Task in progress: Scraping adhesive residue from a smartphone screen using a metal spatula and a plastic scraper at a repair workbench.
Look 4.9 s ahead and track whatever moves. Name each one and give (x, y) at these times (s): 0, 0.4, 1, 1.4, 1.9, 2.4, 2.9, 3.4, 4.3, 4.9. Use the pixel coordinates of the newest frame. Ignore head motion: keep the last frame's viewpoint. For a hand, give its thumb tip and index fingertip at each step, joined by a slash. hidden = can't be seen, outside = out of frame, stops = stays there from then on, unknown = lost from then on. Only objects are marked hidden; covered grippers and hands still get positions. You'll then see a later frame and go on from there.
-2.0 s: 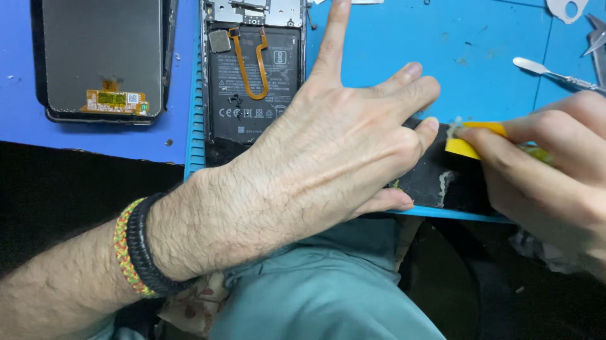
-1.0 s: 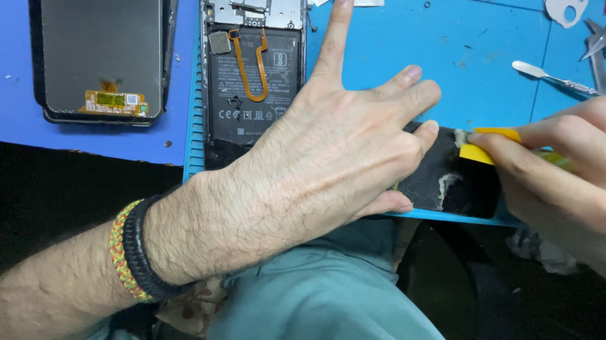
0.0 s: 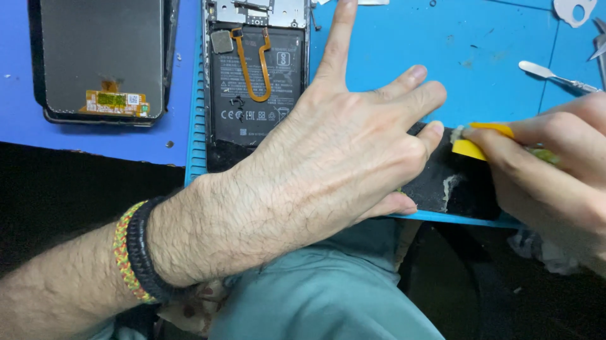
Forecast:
yellow plastic scraper card: (491, 138) (499, 149) (499, 148) (518, 158) (479, 152) (509, 152) (488, 148) (486, 143) (482, 146) (485, 149)
left hand: (411, 210)/(413, 127) (411, 208)/(409, 128) (418, 211)/(404, 137) (410, 219)/(409, 128) (413, 215)/(408, 140) (412, 217)/(407, 140) (410, 216)/(409, 134) (412, 214)/(402, 138) stops
right hand: (484, 155)/(476, 130) (501, 178)/(481, 139) (488, 158)/(478, 139) (515, 166)/(490, 148) (475, 160)/(460, 141) (493, 158)/(486, 146) (480, 157)/(473, 137) (478, 150)/(472, 136) (480, 154)/(472, 137) (479, 158)/(473, 139)

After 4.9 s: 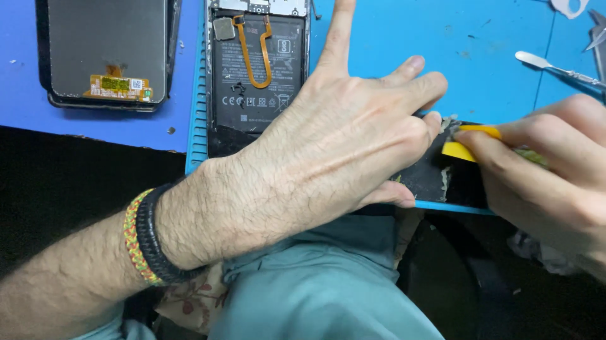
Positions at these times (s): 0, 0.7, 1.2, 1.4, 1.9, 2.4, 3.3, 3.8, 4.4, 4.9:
yellow plastic scraper card: (481, 140) (486, 143) (495, 148) (501, 150) (477, 142) (502, 147) (502, 147) (485, 143) (482, 146) (489, 147)
right hand: (475, 149)/(469, 131) (480, 154)/(472, 133) (495, 162)/(482, 137) (500, 164)/(481, 142) (473, 146)/(466, 134) (497, 159)/(487, 138) (495, 160)/(484, 142) (482, 152)/(470, 134) (477, 150)/(470, 137) (488, 154)/(474, 141)

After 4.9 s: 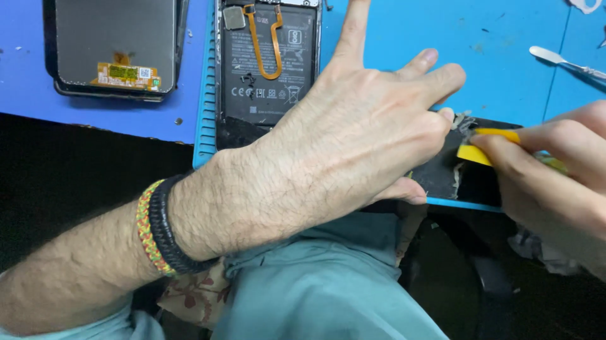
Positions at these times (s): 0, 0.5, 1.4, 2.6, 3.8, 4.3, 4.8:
yellow plastic scraper card: (498, 144) (500, 147) (501, 147) (538, 164) (510, 149) (526, 156) (503, 143)
left hand: (417, 201)/(410, 133) (418, 202)/(414, 128) (416, 202)/(417, 122) (428, 204)/(430, 115) (424, 198)/(407, 133) (424, 199)/(409, 126) (425, 196)/(418, 121)
right hand: (497, 150)/(482, 137) (502, 153)/(484, 141) (499, 147)/(480, 140) (510, 159)/(493, 151) (491, 144)/(475, 139) (507, 155)/(487, 146) (476, 139)/(464, 132)

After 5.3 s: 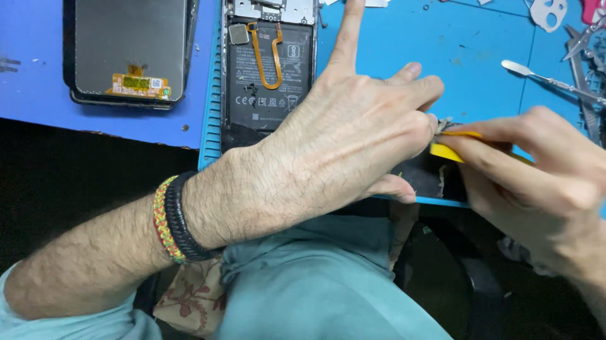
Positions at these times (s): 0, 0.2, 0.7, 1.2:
yellow plastic scraper card: (474, 144) (498, 159) (534, 140) (528, 153)
left hand: (412, 198)/(398, 136) (412, 199)/(400, 133) (407, 199)/(421, 118) (423, 212)/(433, 129)
right hand: (458, 140)/(443, 138) (484, 155)/(463, 148) (510, 145)/(497, 142) (497, 191)/(514, 148)

